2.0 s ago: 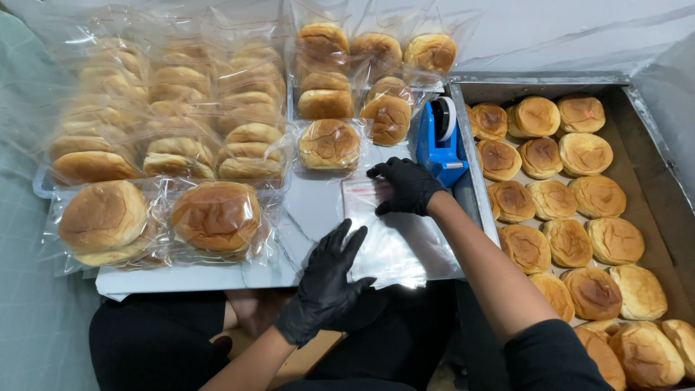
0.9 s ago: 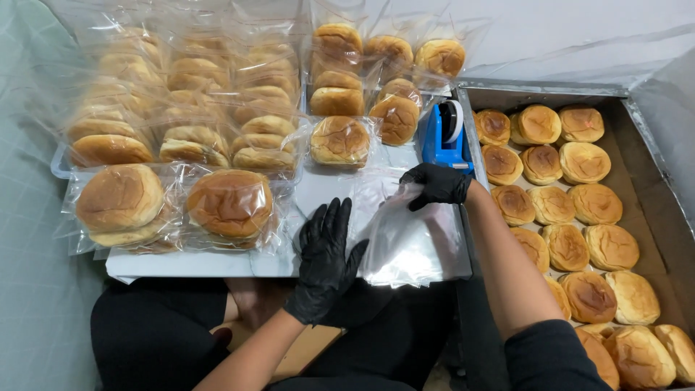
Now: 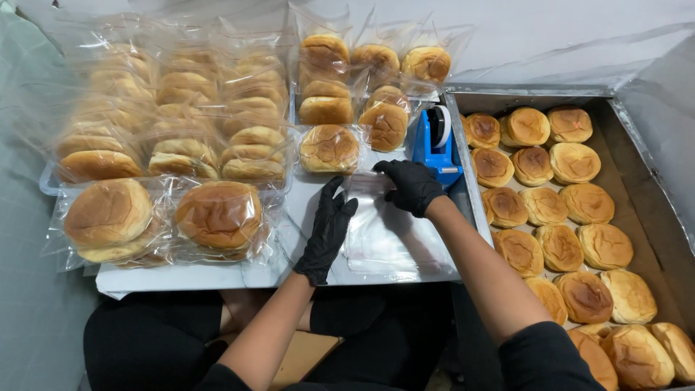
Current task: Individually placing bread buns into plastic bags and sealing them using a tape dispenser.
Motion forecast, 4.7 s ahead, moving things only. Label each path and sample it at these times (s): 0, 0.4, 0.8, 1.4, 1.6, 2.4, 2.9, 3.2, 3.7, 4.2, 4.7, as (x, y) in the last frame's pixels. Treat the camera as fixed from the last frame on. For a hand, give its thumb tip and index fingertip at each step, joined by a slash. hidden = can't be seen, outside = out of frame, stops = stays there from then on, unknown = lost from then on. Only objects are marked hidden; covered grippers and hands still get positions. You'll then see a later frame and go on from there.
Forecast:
stack of empty clear plastic bags: (395, 226) (396, 228) (400, 233) (404, 237) stops
left hand: (355, 198)/(339, 175) (359, 238)/(342, 206) (372, 248)/(358, 213) (403, 290)/(399, 230) (425, 262)/(417, 206) (410, 245)/(403, 197) (409, 244)/(401, 198) (408, 244)/(403, 199) (440, 241)/(425, 187) (434, 224)/(419, 182) (366, 244)/(344, 209)
right hand: (385, 197)/(374, 167) (384, 201)/(378, 162) (381, 192)/(376, 162) (383, 175)/(389, 147) (398, 154)/(405, 131) (454, 167)/(471, 142) (430, 184)/(466, 155) (430, 170)/(466, 136) (429, 167)/(471, 138) stops

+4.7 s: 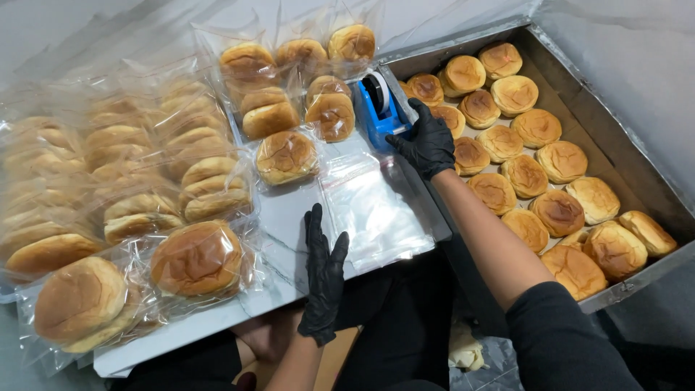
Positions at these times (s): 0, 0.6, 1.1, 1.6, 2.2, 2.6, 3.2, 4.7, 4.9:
stack of empty clear plastic bags: (376, 215) (376, 215) (376, 215) (376, 215) (376, 215) (389, 209) stops
left hand: (347, 233)/(316, 206) (360, 214)/(330, 194) (360, 212)/(325, 192) (334, 200)/(322, 186) (386, 236)/(365, 202) (397, 266)/(398, 229) (396, 260)/(403, 238) (367, 174)/(364, 176) (365, 171)/(359, 178)
right hand: (386, 136)/(410, 102) (387, 135)/(410, 103) (398, 126)/(399, 114) (373, 152)/(367, 148) (364, 190)/(352, 167) (373, 173)/(370, 159) (382, 172)/(381, 158) (386, 133)/(384, 128) (390, 130)/(390, 125)

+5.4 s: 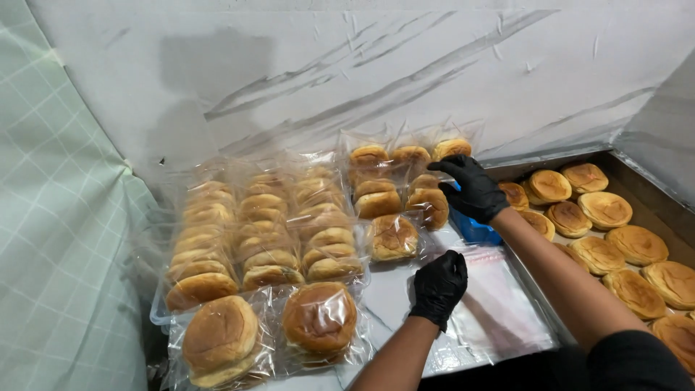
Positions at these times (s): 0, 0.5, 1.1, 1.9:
bun in a clear plastic bag: (378, 204) (378, 204) (379, 198) (506, 267)
left hand: (458, 256)/(455, 269) (452, 249)/(458, 247) (446, 247)/(449, 240) (501, 283)/(495, 262)
right hand: (440, 184)/(430, 165) (405, 176)/(405, 167) (398, 158)/(396, 152) (532, 205)/(532, 205)

